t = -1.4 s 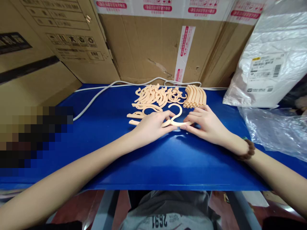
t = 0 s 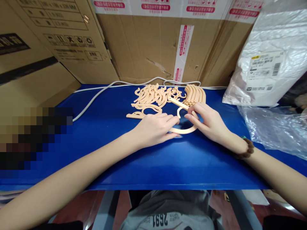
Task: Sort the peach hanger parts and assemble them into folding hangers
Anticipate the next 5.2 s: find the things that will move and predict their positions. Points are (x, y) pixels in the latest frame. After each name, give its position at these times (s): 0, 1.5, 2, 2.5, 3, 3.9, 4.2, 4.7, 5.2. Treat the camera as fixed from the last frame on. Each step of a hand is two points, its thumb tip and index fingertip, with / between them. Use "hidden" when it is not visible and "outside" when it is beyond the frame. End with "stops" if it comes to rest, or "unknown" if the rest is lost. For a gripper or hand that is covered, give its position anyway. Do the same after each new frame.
peach folding hanger with hook: (186, 120) (186, 124) (183, 124) (181, 123) (191, 115) (193, 114) (193, 114) (192, 115) (192, 117)
peach hanger end piece: hidden hidden hidden (155, 87) (158, 96) (165, 121) (166, 123) (167, 127) (167, 128)
left hand: (179, 133)/(174, 124) (180, 124)/(177, 122) (155, 84)/(154, 85) (158, 87)/(154, 87) unknown
right hand: (187, 115)/(189, 116) (188, 118)/(184, 118) (190, 118)/(185, 117) (177, 130)/(179, 127) (180, 128)/(180, 126) (180, 129)/(181, 123) (181, 128)/(181, 125) (179, 130)/(181, 127) (180, 131)/(182, 129)

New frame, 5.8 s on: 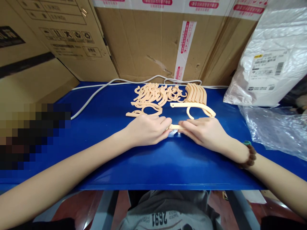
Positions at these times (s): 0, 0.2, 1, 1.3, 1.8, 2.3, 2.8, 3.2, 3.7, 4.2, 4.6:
peach folding hanger with hook: (193, 115) (193, 115) (182, 113) (183, 119) (186, 120) (186, 120) (186, 121) (184, 121) (181, 128) (176, 134) (169, 137)
peach hanger end piece: hidden hidden hidden (161, 126) (166, 117) (170, 109) (174, 121) (173, 129) (171, 130) (169, 127) (170, 125)
left hand: (171, 128)/(163, 128) (171, 129)/(162, 128) (165, 121)/(159, 120) (165, 127)/(159, 127) (159, 122)/(162, 125) (156, 117)/(164, 120) (165, 128)/(165, 124) (165, 127)/(165, 127) (163, 125)/(166, 126) (167, 124)/(163, 123) (169, 132)/(168, 127)
right hand: (180, 130)/(184, 129) (180, 130)/(182, 128) (190, 114)/(190, 115) (186, 118)/(183, 116) (190, 115)/(186, 113) (191, 114)/(192, 113) (190, 115)/(192, 115) (189, 116)/(191, 117) (184, 126)/(187, 127) (183, 132)/(182, 135) (178, 144)/(176, 145)

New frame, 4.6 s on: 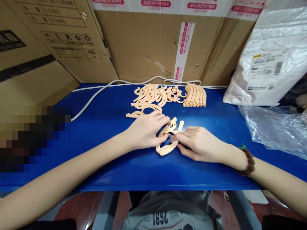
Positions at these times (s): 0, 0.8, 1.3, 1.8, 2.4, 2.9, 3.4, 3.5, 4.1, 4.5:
peach folding hanger with hook: (169, 137) (168, 130) (170, 130) (170, 130) (172, 130) (176, 131) (179, 125) stops
peach hanger end piece: (170, 126) (176, 121) (177, 121) (177, 120) (178, 120) hidden hidden hidden hidden hidden
peach hanger end piece: hidden hidden hidden (162, 95) (189, 91) (199, 105) (193, 122) (193, 122) (197, 123) (197, 123)
left hand: (169, 133)/(168, 127) (169, 123)/(173, 123) (168, 123)/(172, 123) (168, 122)/(172, 123) (173, 124)/(174, 124) (179, 139)/(179, 135) (181, 132)/(183, 132) (180, 131)/(182, 131) stops
right hand: (178, 145)/(176, 145) (179, 141)/(184, 138) (171, 95)/(171, 89) (163, 94)/(161, 86) (191, 94)/(187, 77) (200, 108)/(192, 112) (194, 121)/(197, 131) (194, 121)/(201, 133) (191, 126)/(198, 132) (191, 127)/(196, 131)

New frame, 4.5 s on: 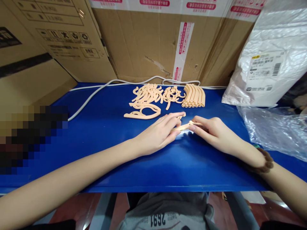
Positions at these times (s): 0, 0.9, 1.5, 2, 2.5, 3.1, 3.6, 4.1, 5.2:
peach folding hanger with hook: (177, 125) (175, 125) (175, 126) (175, 126) (176, 128) (177, 131) (173, 138) (174, 138) (175, 132)
peach hanger end piece: (196, 123) (191, 126) (191, 129) (194, 131) (196, 134) (199, 137) (199, 145) (192, 131) (180, 132)
left hand: (179, 131)/(182, 130) (179, 133)/(179, 134) (180, 134)/(179, 135) (179, 134)/(178, 136) (179, 137)/(178, 138) (180, 140)/(179, 140) (176, 134)/(178, 125) (176, 131)/(174, 123) (165, 121)/(176, 120)
right hand: (189, 128)/(194, 131) (189, 131)/(193, 128) (189, 131)/(189, 129) (189, 132)/(190, 130) (187, 135)/(191, 137) (188, 141)/(196, 143) (183, 156)/(193, 147) (185, 137)/(194, 131) (193, 126)/(188, 123)

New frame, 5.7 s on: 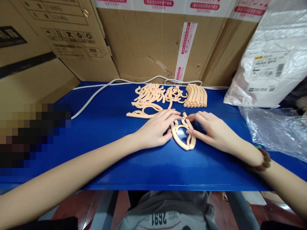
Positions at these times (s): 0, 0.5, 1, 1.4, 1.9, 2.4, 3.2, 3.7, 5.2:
peach folding hanger with hook: (183, 134) (185, 133) (176, 119) (148, 110) (148, 110) (148, 110) (148, 110) (148, 110) (144, 109)
left hand: (171, 129)/(183, 120) (184, 148)/(184, 117) (170, 129)/(176, 103) (143, 116)/(148, 97) (145, 115)/(148, 96) (143, 118)/(144, 94) (140, 117)/(141, 94) (140, 117)/(142, 94) (177, 140)/(180, 126)
right hand: (188, 132)/(187, 122) (189, 139)/(186, 128) (198, 117)/(198, 117) (193, 126)/(191, 125) (192, 126)/(190, 124) (192, 127)/(190, 125) (192, 127)/(189, 125) (192, 127)/(189, 125) (201, 94)/(208, 90)

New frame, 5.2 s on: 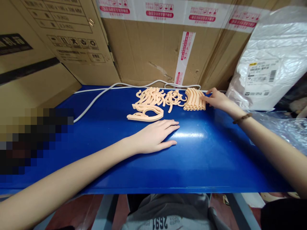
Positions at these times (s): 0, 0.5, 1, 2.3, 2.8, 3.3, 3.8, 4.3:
curved peach hanger arm: (203, 99) (206, 100) (198, 104) (183, 137) (183, 137) (183, 137) (183, 137) (190, 134)
curved peach hanger arm: (203, 102) (204, 101) (197, 101) (185, 133) stops
peach hanger hook: hidden hidden hidden hidden (170, 94) (180, 107) (181, 114) (183, 111)
left hand: (177, 143)/(180, 129) (177, 143)/(180, 129) (176, 133)/(181, 116) (173, 140)/(165, 134) (178, 140)/(169, 128) (180, 133)/(172, 130) (176, 143)/(170, 137) (180, 129)/(175, 129)
right hand: (199, 98)/(206, 94) (201, 99)/(205, 95) (200, 108)/(195, 98) (180, 94)/(180, 95) (171, 90)/(170, 92) (181, 109)/(185, 112) (181, 116)/(183, 118) (182, 114)/(186, 116)

